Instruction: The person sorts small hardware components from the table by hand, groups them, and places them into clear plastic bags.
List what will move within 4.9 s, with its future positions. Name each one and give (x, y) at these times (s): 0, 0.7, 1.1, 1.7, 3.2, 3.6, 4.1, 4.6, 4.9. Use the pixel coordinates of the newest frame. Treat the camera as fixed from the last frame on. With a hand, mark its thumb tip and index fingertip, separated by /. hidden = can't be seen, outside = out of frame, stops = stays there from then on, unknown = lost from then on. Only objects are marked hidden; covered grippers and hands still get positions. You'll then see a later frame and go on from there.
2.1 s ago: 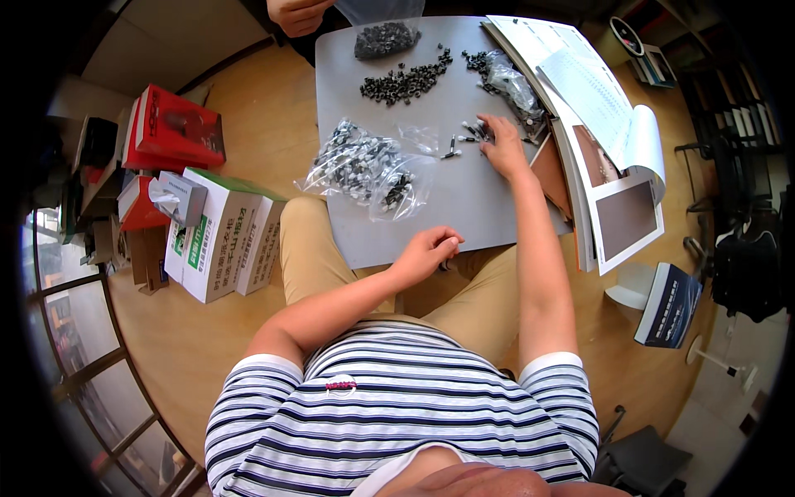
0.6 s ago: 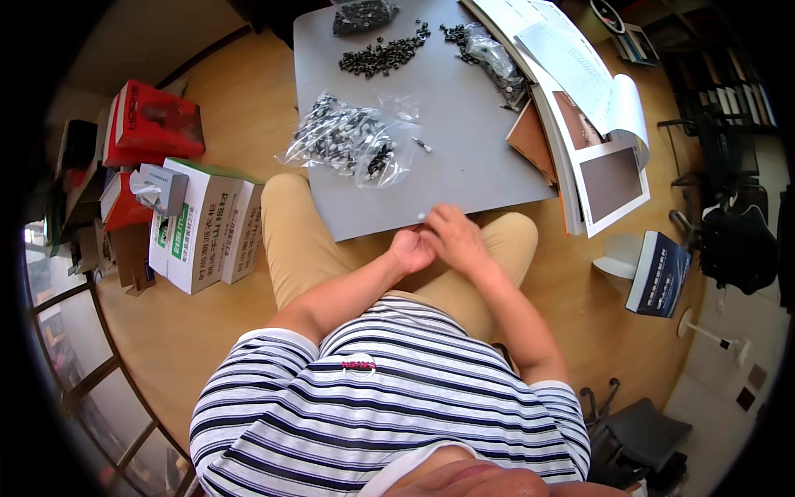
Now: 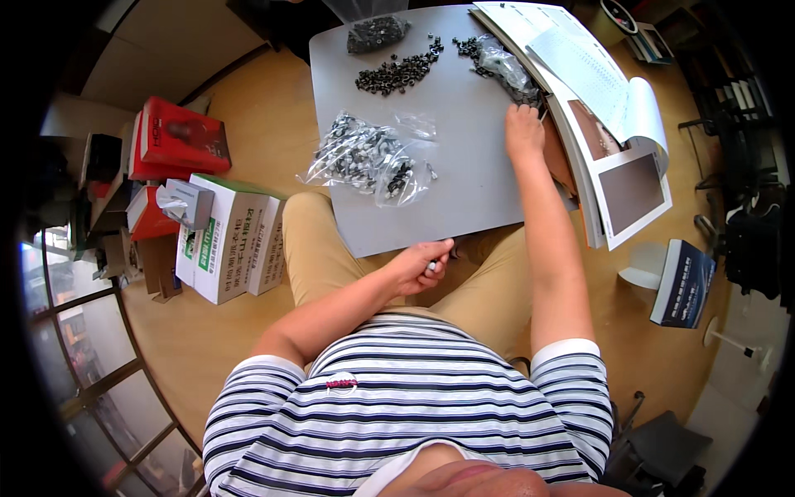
clear zip bag of black and white parts: (368, 159) (360, 155) (360, 164) (356, 152) (361, 148) (361, 151) (357, 101) (374, 122) (374, 122)
clear zip bag of dark parts: (376, 31) (376, 31) (376, 31) (376, 31) (489, 113) stops
left hand: (446, 246)/(445, 262) (315, 149)/(312, 155) (344, 154)/(341, 162) (377, 149)/(375, 141) (347, 167)/(345, 163) (355, 164)/(351, 162) (323, 78)/(324, 73) (338, 203)/(324, 174) (299, 206)/(279, 186)
right hand: (514, 121)/(515, 115) (423, 168)/(427, 157) (439, 167)/(444, 161) (390, 154)/(391, 150) (481, 68)/(481, 71) (387, 107)/(396, 100) (411, 72)/(412, 70) (526, 193)/(516, 191) (519, 258)/(520, 261)

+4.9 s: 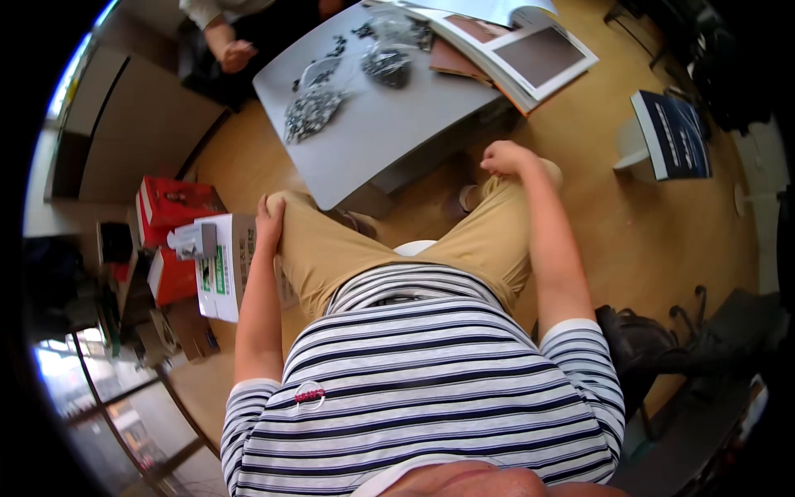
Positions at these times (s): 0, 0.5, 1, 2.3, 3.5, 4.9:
left hand: (280, 201)/(262, 196) (280, 221)/(248, 206) (267, 221)/(237, 207) (302, 210)/(266, 195) (308, 197)/(282, 182) (334, 76)/(322, 69)
right hand: (478, 163)/(483, 167) (464, 122)/(465, 123) (455, 91)/(453, 91) (457, 113)/(469, 133) (501, 92)/(497, 112) (467, 72)/(478, 61)

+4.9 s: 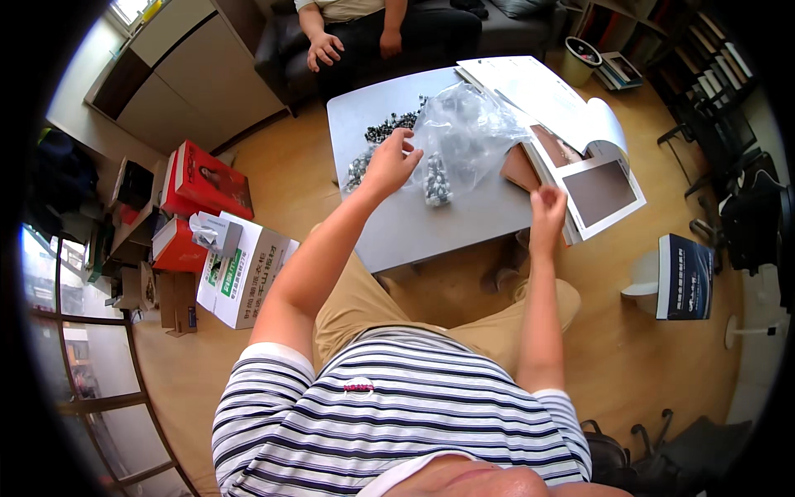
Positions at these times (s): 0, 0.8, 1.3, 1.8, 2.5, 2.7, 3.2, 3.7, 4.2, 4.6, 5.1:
large clear bag of white-capped parts: (450, 149) (442, 210) (442, 233) (443, 258) (387, 231) (382, 228) (382, 241) stops
handful of white-capped black parts: hidden hidden hidden hidden hidden hidden (422, 246) (426, 237) (416, 220) (414, 234) (408, 239)
left hand: (421, 151)/(411, 137) (402, 208)/(439, 213) (389, 208)/(414, 204) (396, 241)/(409, 242) (427, 284)/(425, 261) (441, 265)/(440, 246) (379, 225)/(399, 208) (367, 223)/(390, 212) (391, 231)/(404, 215) (385, 227)/(398, 211) (371, 219)/(389, 203)
right hand: (536, 194)/(548, 186) (465, 215)/(458, 199) (438, 270)/(435, 219) (400, 250)/(405, 236) (408, 210)/(395, 211) (411, 217)/(395, 219) (451, 222)/(411, 226) (438, 222)/(420, 219) (410, 220)/(416, 222) (424, 212)/(403, 217) (439, 212)/(399, 213)

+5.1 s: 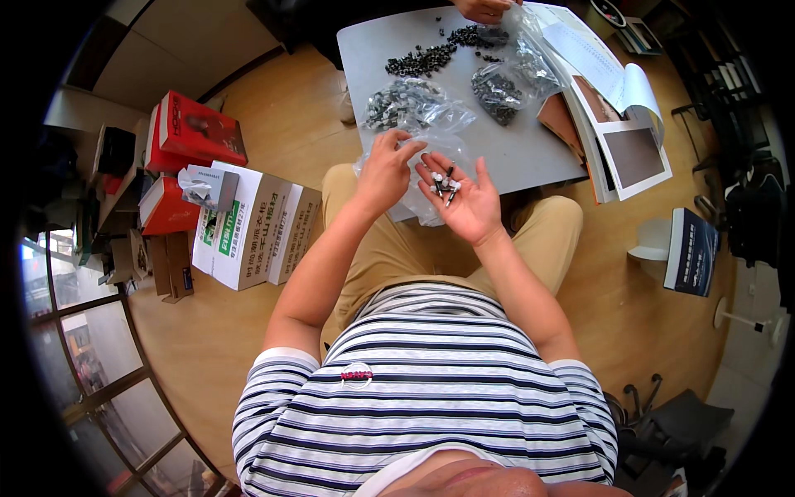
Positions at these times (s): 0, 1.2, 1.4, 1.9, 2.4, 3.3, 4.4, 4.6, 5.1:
handful of white-capped black parts: hidden hidden hidden hidden (448, 170) (494, 152) hidden hidden hidden
left hand: (400, 162)/(423, 144) (407, 151)/(410, 129) (422, 165)/(429, 144) (416, 168)/(422, 147) (417, 161)/(421, 140) (413, 155)/(418, 136) (418, 163)/(426, 134) (426, 170)/(436, 142) (415, 163)/(423, 137)
right hand: (480, 158)/(435, 156) (444, 144)/(439, 156) (427, 175)/(423, 174) (421, 173)/(416, 161) (469, 156)/(446, 154) (528, 132)/(490, 127) (434, 179)/(435, 184) (422, 181)/(420, 176) (441, 164)/(428, 165)

